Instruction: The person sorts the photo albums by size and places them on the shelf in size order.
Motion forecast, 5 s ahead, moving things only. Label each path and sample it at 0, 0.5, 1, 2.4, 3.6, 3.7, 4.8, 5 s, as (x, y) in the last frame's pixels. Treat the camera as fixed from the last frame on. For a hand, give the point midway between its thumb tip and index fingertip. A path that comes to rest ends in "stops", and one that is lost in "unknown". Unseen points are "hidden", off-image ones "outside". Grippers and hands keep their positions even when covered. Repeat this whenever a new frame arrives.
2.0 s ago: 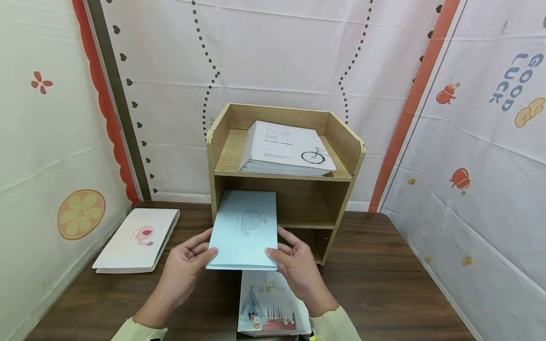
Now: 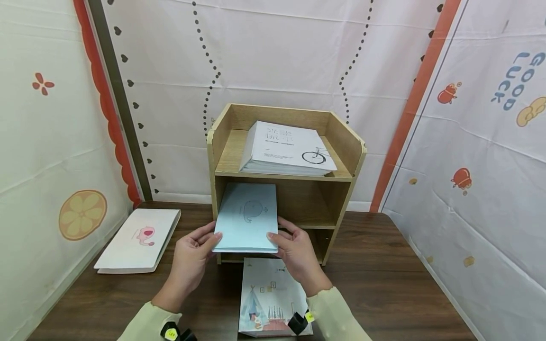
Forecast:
light blue photo album: (247, 217) (248, 215) (248, 215) (248, 214) (248, 210) (248, 210) (249, 206) (249, 206)
right hand: (270, 226) (270, 225) (271, 227) (267, 237) (267, 236) stops

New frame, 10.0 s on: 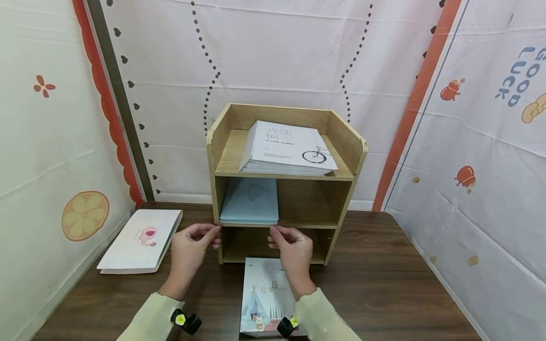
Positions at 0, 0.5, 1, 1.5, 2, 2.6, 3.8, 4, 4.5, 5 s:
left hand: (214, 229) (201, 237) (174, 240) (149, 242) (131, 241) (120, 243) (108, 244) stops
right hand: (267, 229) (256, 240) (237, 250) (215, 255) (201, 258) (182, 257) (160, 252) stops

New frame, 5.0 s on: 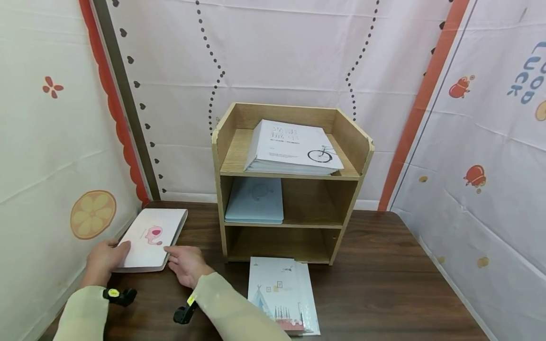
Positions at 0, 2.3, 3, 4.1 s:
white album with pink elephant: (150, 239) (154, 245) (154, 247) (157, 251)
left hand: (114, 245) (122, 253) (126, 257) (131, 263)
right hand: (161, 250) (167, 248) (170, 248) (173, 252)

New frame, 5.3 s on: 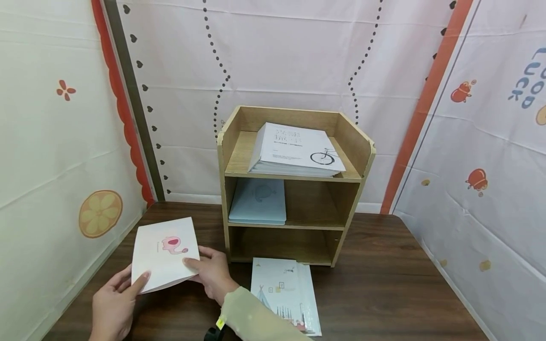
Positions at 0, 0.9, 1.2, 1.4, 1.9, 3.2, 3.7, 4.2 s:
white album with pink elephant: (165, 253) (166, 258) (166, 261) (167, 262) (167, 266) (167, 272) (169, 273) (178, 271)
left hand: (138, 269) (137, 276) (137, 279) (137, 280) (133, 283) (128, 293) (132, 296) (140, 300)
right hand: (183, 255) (185, 259) (187, 263) (189, 264) (191, 269) (195, 279) (200, 280) (210, 280)

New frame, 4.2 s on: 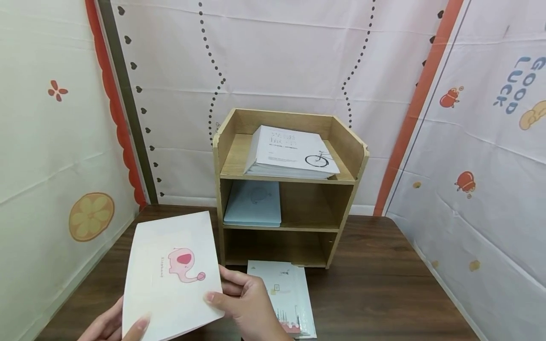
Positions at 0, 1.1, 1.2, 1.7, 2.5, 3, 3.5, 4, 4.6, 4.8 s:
white album with pink elephant: (172, 274) (188, 275) (190, 274) (202, 272) (226, 268) (239, 268) (249, 266) (257, 264) (269, 258) (275, 256)
left hand: (133, 304) (145, 301) (146, 301) (159, 297) (185, 293) (201, 291) (212, 289) (221, 288) (235, 283) (241, 279)
right hand: (206, 282) (221, 284) (223, 284) (236, 285) (257, 283) (269, 282) (278, 283) (287, 282) (298, 278) (304, 277)

